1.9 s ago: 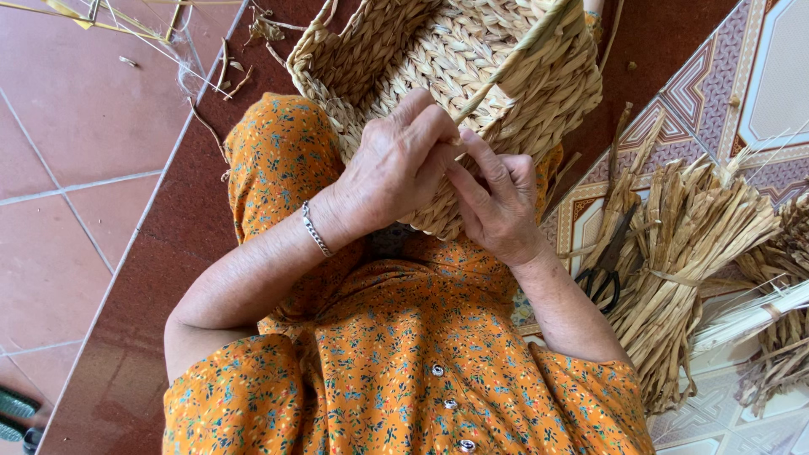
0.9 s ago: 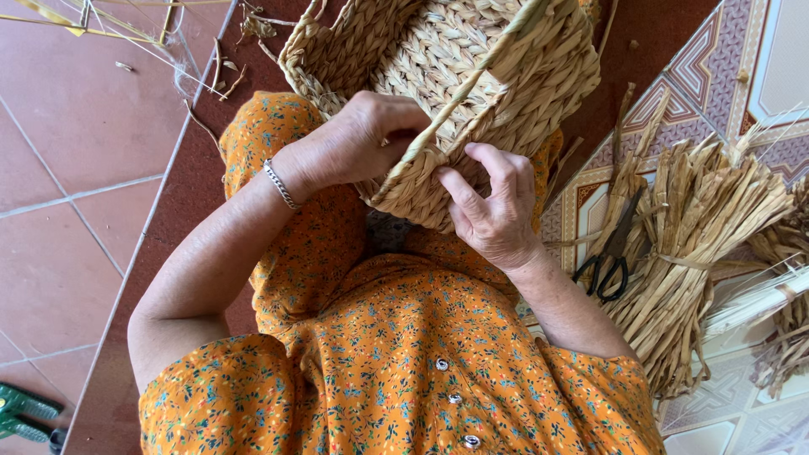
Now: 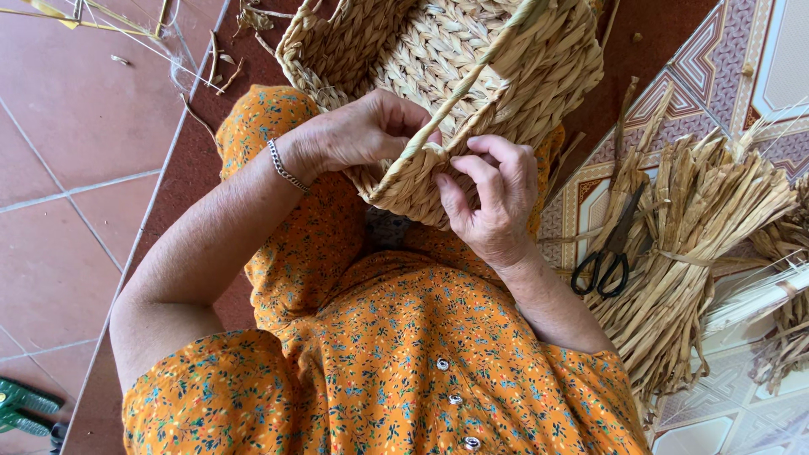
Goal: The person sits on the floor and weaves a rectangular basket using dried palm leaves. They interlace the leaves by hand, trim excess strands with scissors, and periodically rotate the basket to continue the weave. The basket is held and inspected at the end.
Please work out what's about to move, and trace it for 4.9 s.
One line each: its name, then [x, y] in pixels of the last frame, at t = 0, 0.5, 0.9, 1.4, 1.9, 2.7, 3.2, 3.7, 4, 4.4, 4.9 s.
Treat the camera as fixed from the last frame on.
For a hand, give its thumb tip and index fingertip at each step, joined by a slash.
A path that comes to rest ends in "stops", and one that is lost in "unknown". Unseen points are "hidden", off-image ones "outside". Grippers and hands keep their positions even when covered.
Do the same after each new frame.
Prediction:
rectangular woven basket: [440, 78] [439, 74] [438, 70] [445, 70] [442, 72] [440, 76] [440, 68] [442, 62] [435, 65] [423, 73] [364, 40]
left hand: [428, 157]/[440, 150] [436, 157]/[450, 152] [424, 131]/[444, 116] [439, 171]/[455, 136] [450, 140]/[463, 136] [459, 147]/[466, 137] [467, 140]/[470, 126] [469, 114]/[467, 122] [453, 85]/[464, 91] [437, 203]/[407, 197] [370, 177]/[357, 176]
right hand: [437, 172]/[459, 160] [443, 169]/[459, 168] [445, 191]/[455, 198] [482, 161]/[499, 164] [470, 145]/[479, 139] [469, 147]/[534, 114] [473, 134]/[538, 87] [469, 147]/[529, 83] [508, 140]/[579, 87] [582, 73]/[591, 38] [536, 66]/[528, 44]

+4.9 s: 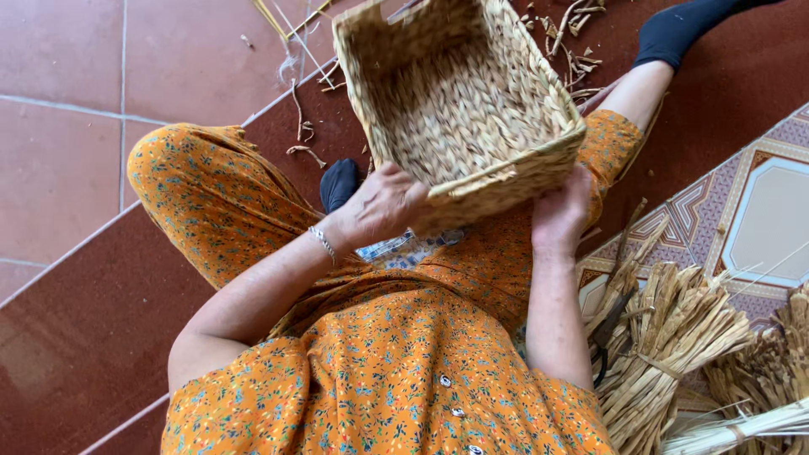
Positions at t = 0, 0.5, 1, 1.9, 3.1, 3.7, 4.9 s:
rectangular woven basket: [458, 107] [401, 90] [422, 92] [406, 97] [390, 99] [384, 104] [403, 114]
left hand: [420, 208]/[412, 203] [425, 200]/[413, 187] [434, 191]/[421, 193] [356, 131]/[329, 108] [368, 92]/[370, 88] [466, 109]/[456, 107] [401, 176]/[395, 164]
right hand: [576, 174]/[570, 158] [498, 137]/[499, 128] [499, 144]/[514, 122] [489, 130]/[490, 116] [454, 131]/[464, 107] [459, 134]/[463, 115] [470, 137]/[476, 119]

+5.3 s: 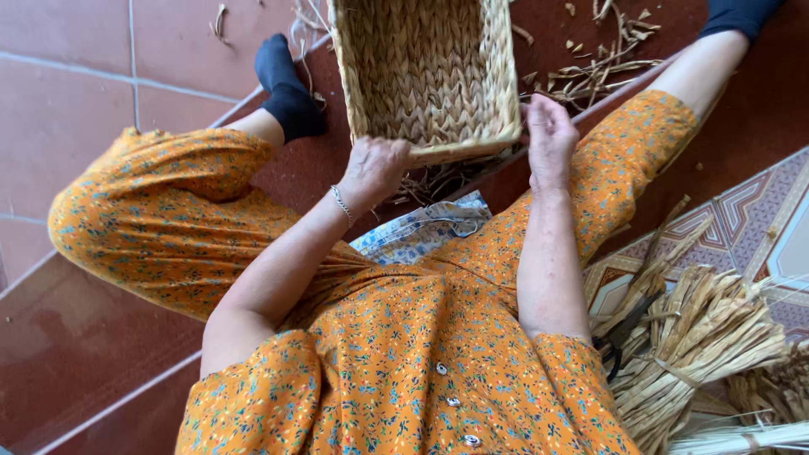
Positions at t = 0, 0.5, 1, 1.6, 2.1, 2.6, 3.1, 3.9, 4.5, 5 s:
rectangular woven basket: [423, 63] [482, 16] [529, 5] [559, 39] [549, 111] [575, 210] [621, 175] [595, 184] [572, 143] [527, 103]
left hand: [412, 150]/[399, 154] [319, 2]/[353, 55] outside [346, 10]/[399, 6] [376, 91]/[397, 48] outside outside outside outside outside
right hand: [538, 99]/[535, 92] [612, 111]/[577, 97] [673, 129]/[654, 97] [741, 256]/[749, 177] [696, 212]/[647, 158] outside/[772, 184] outside outside [734, 246]/[734, 214] [641, 220]/[640, 190]

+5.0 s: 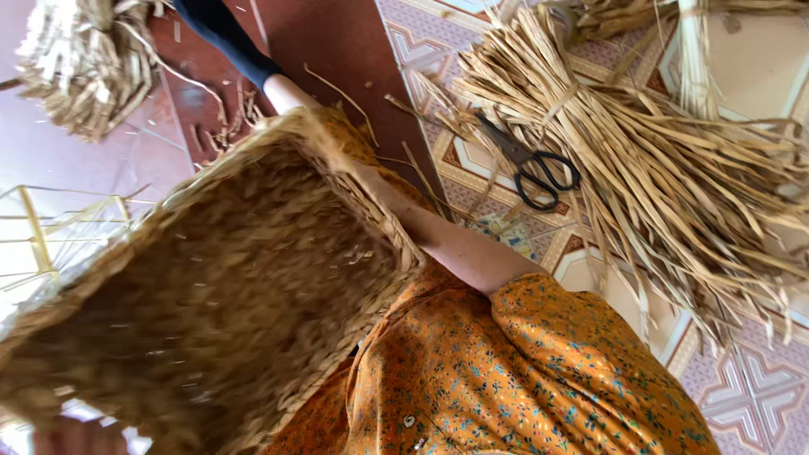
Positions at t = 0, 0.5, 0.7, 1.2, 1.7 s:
rectangular woven basket: [209, 303] [7, 323] outside outside [1, 137]
left hand: [17, 408]/[33, 386] outside outside outside outside
right hand: [338, 165]/[329, 153] [418, 199]/[420, 170] [411, 192]/[429, 163] [420, 206]/[433, 174] [404, 206]/[419, 179]

